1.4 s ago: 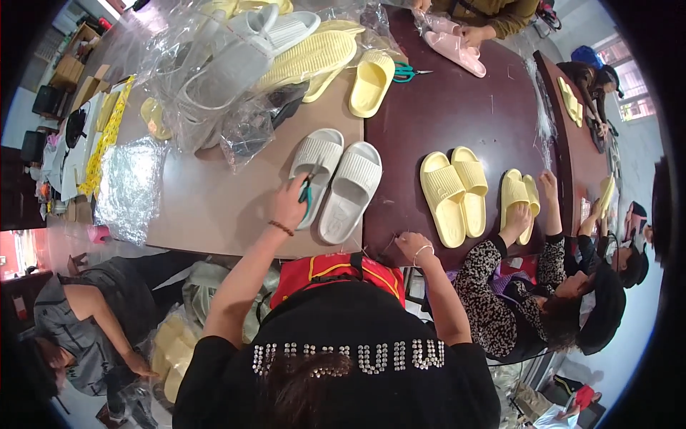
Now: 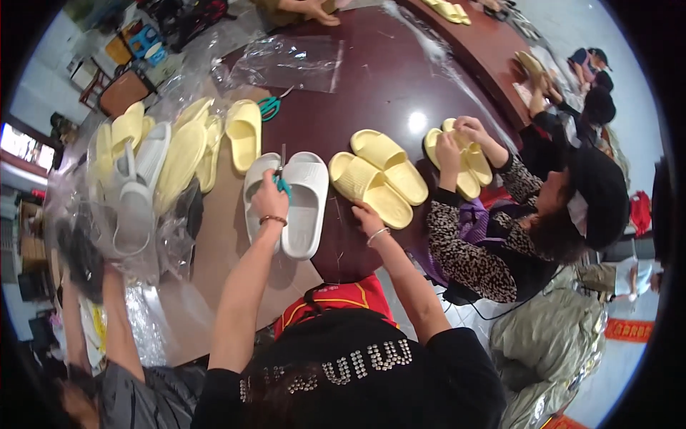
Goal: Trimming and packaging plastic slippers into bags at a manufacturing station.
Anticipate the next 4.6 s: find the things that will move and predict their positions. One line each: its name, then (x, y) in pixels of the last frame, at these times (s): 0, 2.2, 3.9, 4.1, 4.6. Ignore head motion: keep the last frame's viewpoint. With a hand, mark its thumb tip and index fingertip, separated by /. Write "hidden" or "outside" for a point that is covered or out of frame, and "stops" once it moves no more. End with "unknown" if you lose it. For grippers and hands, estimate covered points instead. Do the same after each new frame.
teal-handled scissors: (281, 178) hidden hidden (140, 282) (279, 253)
light grey ribbed slipper: (265, 198) (284, 201) stops
light grey ribbed slipper: (303, 204) (332, 192) stops

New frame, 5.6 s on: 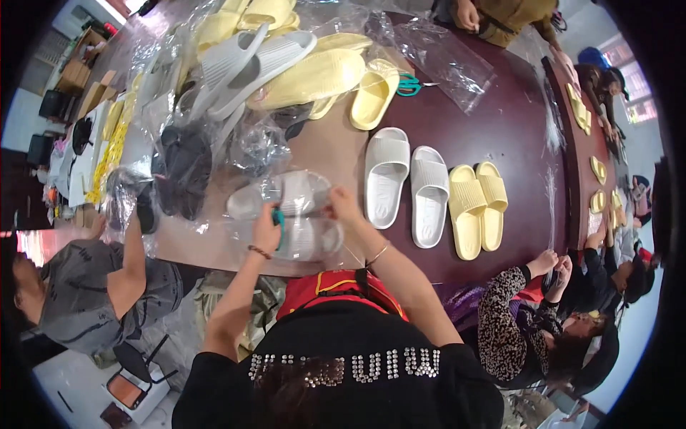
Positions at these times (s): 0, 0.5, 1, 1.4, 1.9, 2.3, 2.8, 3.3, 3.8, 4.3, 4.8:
teal-handled scissors: (278, 216) (236, 231) (248, 211) (256, 219) (267, 206) (282, 200) (286, 195) (325, 173) (301, 181) (272, 245) (269, 248)
light grey ribbed slipper: (281, 195) (329, 179) (325, 182) (347, 176) (380, 177) (357, 190) (357, 190) (344, 205) (347, 192) stops
light grey ribbed slipper: (300, 238) (334, 219) (332, 220) (380, 210) (355, 115) (388, 134) (390, 192) stops
clear plastic bag: (296, 217) (331, 199) (327, 203) (349, 196) (374, 136) (426, 104) (434, 80) (435, 86) (405, 27) (175, 124) hidden
left hand: (283, 220)/(277, 203) (243, 230)/(233, 222) (259, 208)/(246, 202) (263, 219)/(253, 209) (277, 210)/(268, 198) (295, 199)/(285, 183) (300, 196)/(289, 180) (336, 169)/(335, 158) (317, 182)/(306, 164) (282, 242)/(271, 228) (281, 246)/(271, 232)
right hand: (326, 193)/(326, 193) (391, 163)/(385, 167) (383, 170)/(380, 171) (375, 158)/(374, 154) (391, 97)/(387, 90) (429, 64)/(417, 63) (433, 67)/(419, 60) (465, 52)/(448, 50) (506, 61)/(486, 38) (229, 130)/(224, 132) (283, 198)/(279, 170)

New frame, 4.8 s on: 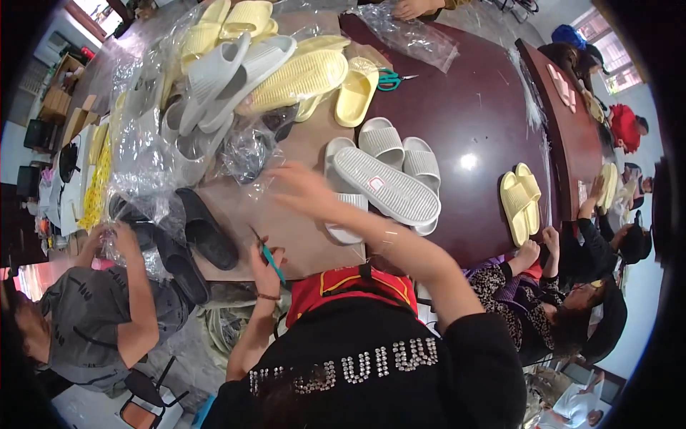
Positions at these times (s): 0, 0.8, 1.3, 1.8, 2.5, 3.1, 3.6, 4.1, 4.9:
teal-handled scissors: (268, 254) (305, 227) (303, 200) (304, 212) (289, 251) (309, 256) (312, 251) (268, 233) (292, 229)
light grey ribbed slipper: (343, 191) (315, 224) (323, 234) (326, 236) (340, 204) stops
light grey ribbed slipper: (387, 186) (341, 175) (318, 183) (295, 203) (296, 214) stops
left hand: (280, 250)/(268, 238) (321, 235)/(306, 214) (304, 200)/(300, 186) (309, 219)/(302, 201) (297, 257)/(288, 240) (316, 262)/(313, 262) (316, 259)/(313, 260) (278, 235)/(274, 220) (299, 231)/(287, 212)
right hand: (278, 201)/(270, 173) (381, 178)/(377, 172) (358, 222)/(360, 215) (336, 226)/(339, 218) (345, 228)/(343, 219) (329, 233)/(330, 229) (335, 233)/(335, 229) (300, 296)/(300, 294) (406, 204)/(411, 202)

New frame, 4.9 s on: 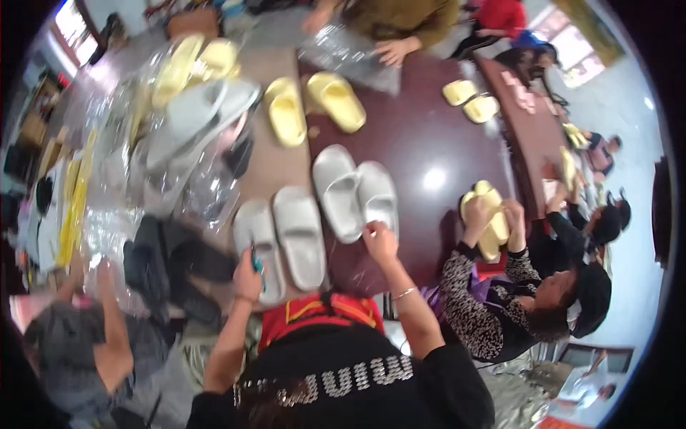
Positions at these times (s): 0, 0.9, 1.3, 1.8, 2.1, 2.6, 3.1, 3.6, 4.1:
teal-handled scissors: (257, 264) (266, 251) (277, 247) (275, 249) (256, 259) (270, 268) (281, 275) (274, 272) (262, 280)
light grey ribbed slipper: (338, 192) (400, 186) (430, 202) stops
light grey ribbed slipper: (377, 204) (434, 184) (453, 202) stops
light grey ribbed slipper: (299, 236) (299, 236) (299, 236) (306, 207) (350, 138) (398, 196) (402, 193) (406, 192) (404, 198)
light grey ribbed slipper: (258, 249) (258, 249) (258, 249) (264, 215) (299, 136) (366, 198) stops
left hand: (264, 265)/(251, 248) (274, 254)/(265, 236) (281, 250)/(273, 229) (282, 249)/(269, 227) (271, 252)/(256, 232) unknown
right hand: (364, 232)/(368, 229) (417, 183)/(419, 184) (370, 205)/(371, 199) (285, 209)/(292, 215) (331, 146)/(329, 151) (382, 189)/(385, 193) (387, 188)/(393, 193) (392, 191)/(397, 194) (387, 212)/(400, 203)

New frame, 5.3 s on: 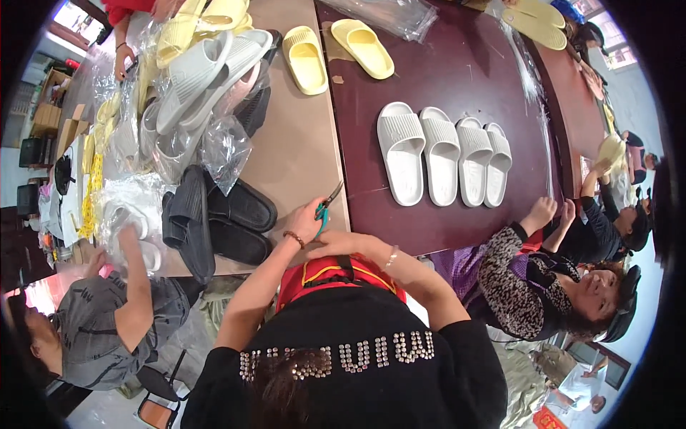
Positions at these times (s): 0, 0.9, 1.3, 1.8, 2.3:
teal-handled scissors: (324, 209) (312, 212) (310, 216) (309, 199) (272, 210)
black ribbed slipper: (194, 222) (194, 222) (194, 222) (194, 222) (240, 213)
left hand: (322, 215)/(323, 199) (308, 218)/(313, 202) (305, 219)/(313, 203) (307, 206)/(313, 186) (284, 217)/(269, 194)
right hand: (316, 258)/(309, 244) (331, 256)/(334, 245) (328, 241)/(335, 229) (322, 224)/(327, 200) (318, 222)/(307, 203)

